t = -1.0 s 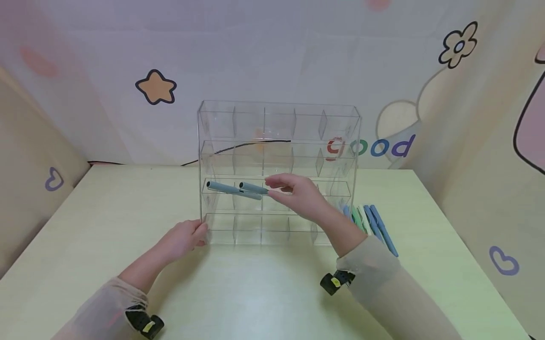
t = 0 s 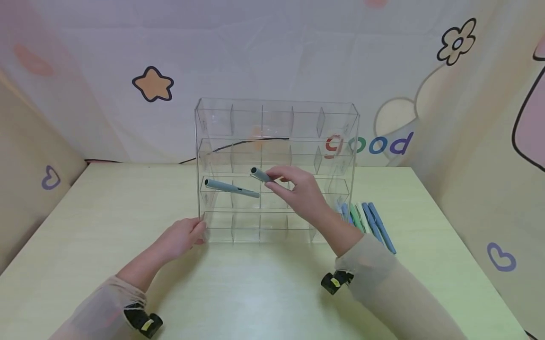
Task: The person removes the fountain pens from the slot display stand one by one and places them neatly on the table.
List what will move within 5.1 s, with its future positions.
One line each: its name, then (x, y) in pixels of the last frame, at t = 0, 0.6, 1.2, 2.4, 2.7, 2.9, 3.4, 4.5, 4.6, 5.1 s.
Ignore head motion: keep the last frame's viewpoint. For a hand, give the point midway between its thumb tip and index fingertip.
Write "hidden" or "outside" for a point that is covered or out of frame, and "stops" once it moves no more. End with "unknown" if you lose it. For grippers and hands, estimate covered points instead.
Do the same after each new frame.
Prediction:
grey-blue fountain pen: (270, 180) (299, 169) (345, 177) (397, 219) (398, 228) (396, 228) (389, 227) stops
right hand: (269, 180) (300, 168) (343, 174) (388, 205) (388, 213) (386, 215) (381, 213) (380, 212) (379, 210) (370, 196)

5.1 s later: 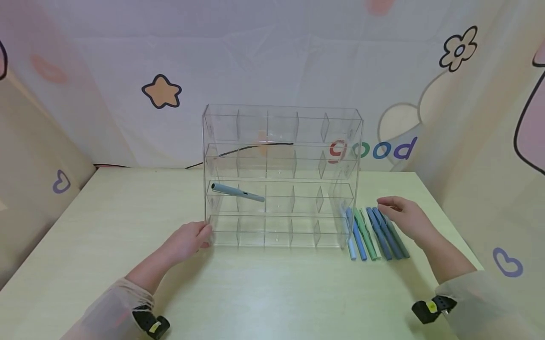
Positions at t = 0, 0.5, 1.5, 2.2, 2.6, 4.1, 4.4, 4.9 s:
right hand: (374, 200) (367, 186) (319, 182) (289, 183) (274, 184) (242, 196) (241, 195) (249, 189)

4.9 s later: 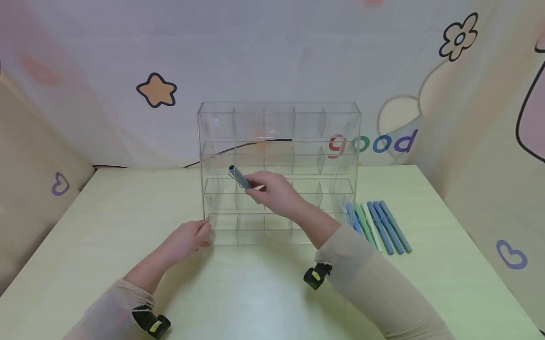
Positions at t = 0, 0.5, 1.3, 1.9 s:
grey-blue fountain pen: (244, 183) (273, 158) (371, 198) (405, 219)
right hand: (247, 187) (273, 162) (365, 192) (396, 211)

